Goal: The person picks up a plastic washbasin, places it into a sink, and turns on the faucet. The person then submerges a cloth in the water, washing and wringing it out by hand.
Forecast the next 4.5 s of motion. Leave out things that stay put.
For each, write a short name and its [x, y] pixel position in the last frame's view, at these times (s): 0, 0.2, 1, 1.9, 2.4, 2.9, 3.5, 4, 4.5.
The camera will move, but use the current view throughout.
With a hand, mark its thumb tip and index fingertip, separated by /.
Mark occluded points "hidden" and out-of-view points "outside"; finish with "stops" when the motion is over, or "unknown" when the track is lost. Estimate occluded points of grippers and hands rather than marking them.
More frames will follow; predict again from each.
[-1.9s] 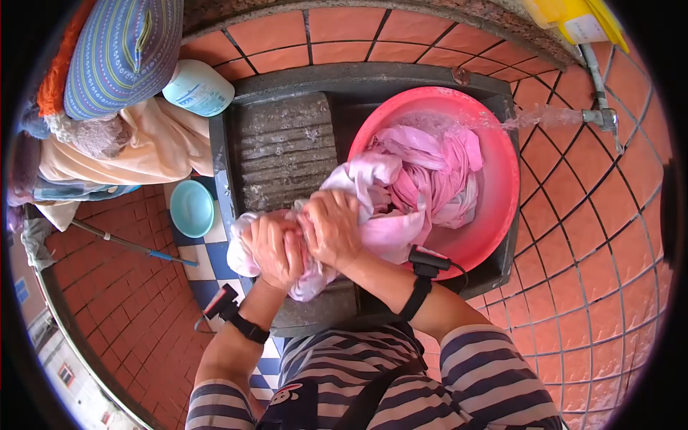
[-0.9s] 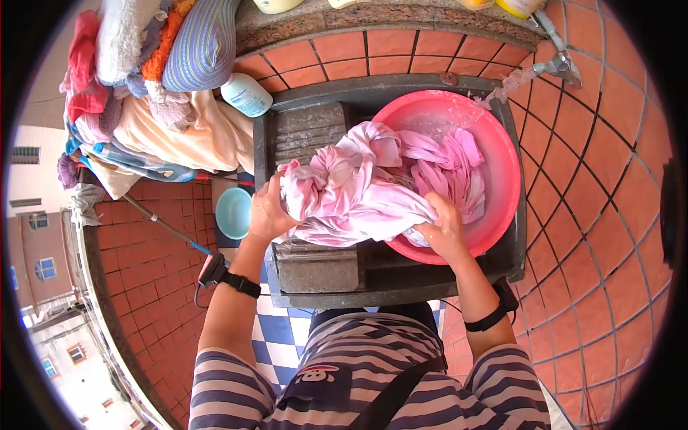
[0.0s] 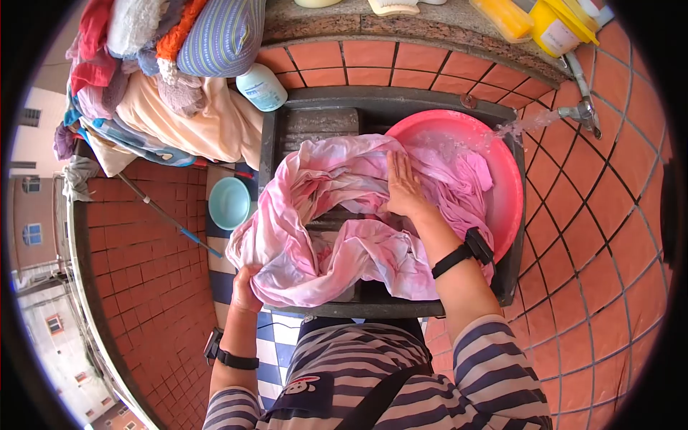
pink and white patterned cloth: [339, 188] [328, 242] [347, 188] [333, 207] [331, 217] [341, 218] [369, 219] [319, 209] [332, 203]
left hand: [250, 264]/[263, 257] [243, 317]/[262, 262] [238, 192]/[250, 179] [317, 130]/[316, 121] [311, 144]/[308, 137] [302, 152]/[301, 166] [283, 188]/[286, 200] [218, 176]/[235, 178] [309, 141]/[294, 142]
right hand: [382, 207]/[393, 147] [373, 206]/[383, 164] [301, 178]/[309, 142] [325, 119]/[339, 117] [326, 133]/[337, 131] [330, 132]/[337, 131] [423, 256]/[426, 264] [347, 145]/[338, 132] [341, 160]/[346, 158]

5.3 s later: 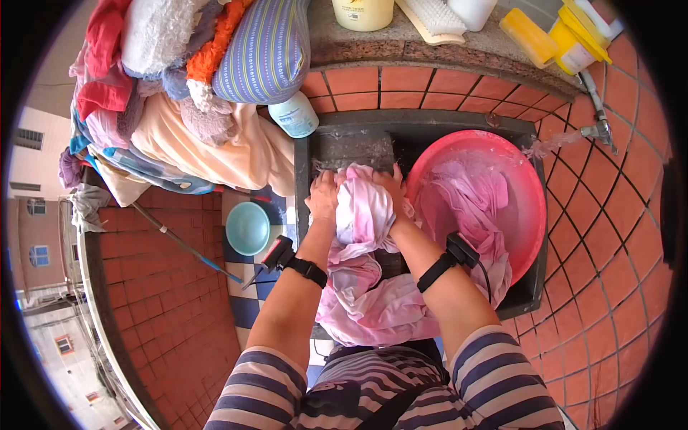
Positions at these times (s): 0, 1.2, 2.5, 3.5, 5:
pink and white patterned cloth: [365, 236] [479, 243] [461, 238] [367, 235] [369, 207]
left hand: [341, 177]/[332, 179] [481, 278]/[482, 222] [425, 236]/[422, 226] [364, 305]/[343, 274] [358, 238]/[344, 210]
right hand: [357, 186]/[366, 174] [520, 220]/[527, 212] [490, 196]/[499, 177] [361, 275]/[378, 244] [363, 215]/[380, 188]

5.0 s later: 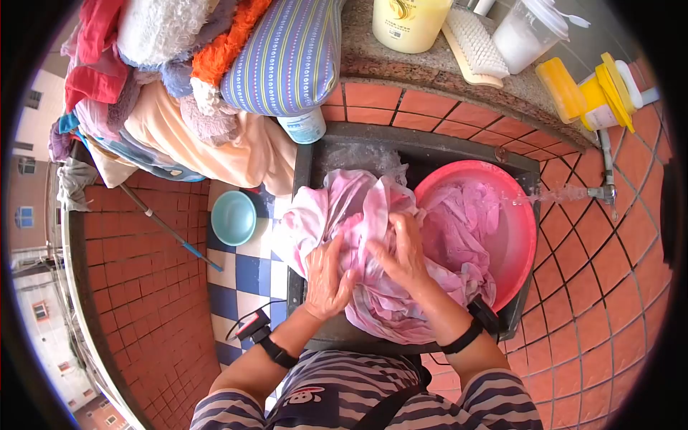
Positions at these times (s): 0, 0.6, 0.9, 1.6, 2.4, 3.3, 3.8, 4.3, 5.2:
pink and white patterned cloth: [371, 236] [376, 240] [385, 246] [299, 241] [396, 259] [362, 274] [360, 277] [361, 283] [394, 271]
left hand: [356, 267]/[345, 236] [356, 283]/[351, 268] [400, 175]/[355, 146] [65, 240]/[68, 161] [329, 346]/[306, 311] [353, 210]/[347, 203] [358, 237]/[352, 237] [359, 247]/[355, 249] [346, 183]/[345, 187]
right hand: [364, 245]/[384, 217] [361, 282]/[380, 255] [386, 156]/[387, 162] [371, 307]/[414, 255] [434, 293]/[438, 266] [358, 233]/[362, 227] [360, 240]/[364, 237] [362, 256]/[370, 251] [385, 220]/[414, 196]

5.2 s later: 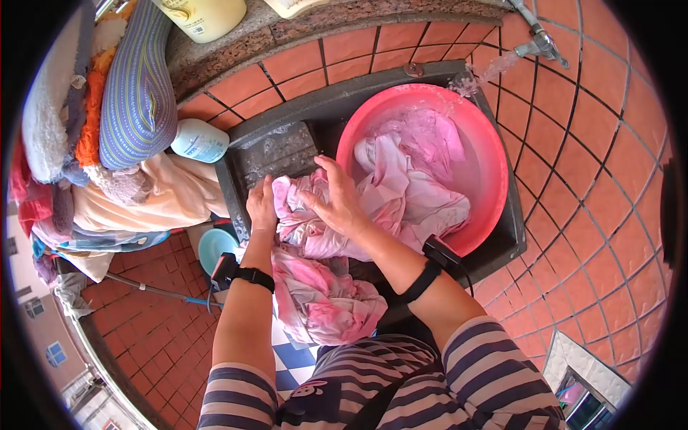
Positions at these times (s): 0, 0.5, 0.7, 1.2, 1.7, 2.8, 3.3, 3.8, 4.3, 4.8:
pink and white patterned cloth: [349, 236] [349, 243] [343, 236] [337, 230] [297, 218] [320, 239] [317, 226] [315, 240] [306, 252] [292, 275]
left hand: [267, 175]/[272, 179] [235, 265]/[249, 256] [234, 275]/[246, 261] [271, 310]/[293, 297] [227, 210]/[221, 188] [316, 276]/[305, 266] [255, 195]/[257, 196] [248, 212]/[227, 196] [268, 186]/[264, 196] [280, 311]/[250, 289]
right hand: [304, 192]/[323, 154] [402, 226]/[400, 178] [382, 187]/[371, 164] [389, 107]/[373, 103] [296, 262]/[279, 242] [315, 255]/[322, 245] [405, 169]/[435, 158] [319, 202]/[313, 195] [275, 226]/[285, 233] [310, 288]/[322, 250]

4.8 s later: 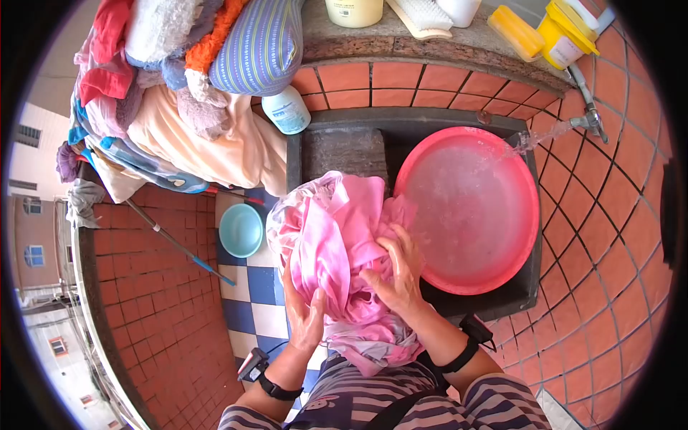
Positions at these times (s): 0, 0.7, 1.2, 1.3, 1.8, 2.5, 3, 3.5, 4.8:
pink and white patterned cloth: [344, 253] [334, 241] [355, 252] [370, 246] [365, 258] [363, 252] [370, 257] [367, 260] [373, 236]
left hand: [319, 283]/[294, 256] [339, 272]/[326, 260] [481, 266]/[456, 233] [499, 298]/[491, 261] [326, 210]/[310, 207] [360, 287]/[352, 279] [360, 292]/[350, 281] [358, 298]/[350, 287] [347, 154]/[341, 156]
right hand: [360, 267]/[378, 238] [338, 270]/[352, 244] [483, 207]/[470, 199] [517, 197]/[502, 200] [328, 187]/[341, 172] [364, 284]/[369, 274] [359, 290]/[368, 280] [358, 290]/[371, 284] [363, 157]/[371, 152]

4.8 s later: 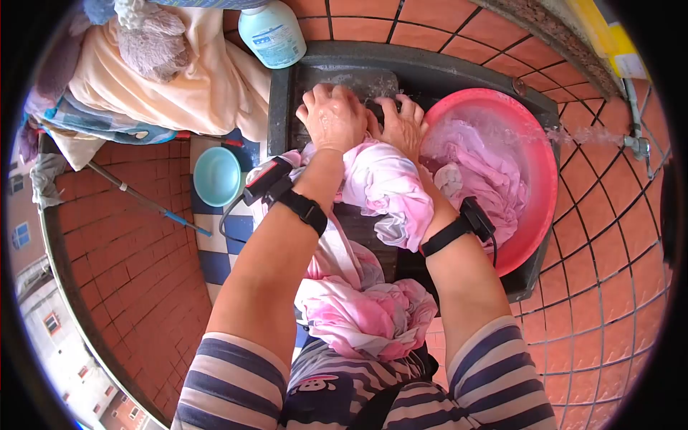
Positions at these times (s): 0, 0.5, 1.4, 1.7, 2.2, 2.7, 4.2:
pink and white patterned cloth: [376, 210] [371, 220] [530, 274] [488, 219] [399, 178] [391, 182] [507, 275]
left hand: [353, 100]/[344, 101] [347, 117]/[337, 130] [428, 258]/[397, 236] [479, 231]/[438, 226] [452, 221]/[455, 193] [456, 221]/[459, 206] [627, 281]/[618, 267]
right hand: [374, 106]/[385, 101] [365, 131]/[373, 135] [648, 270]/[647, 231] [618, 216]/[613, 193] [477, 202]/[493, 163] [481, 192]/[485, 176] [510, 230]/[542, 186]

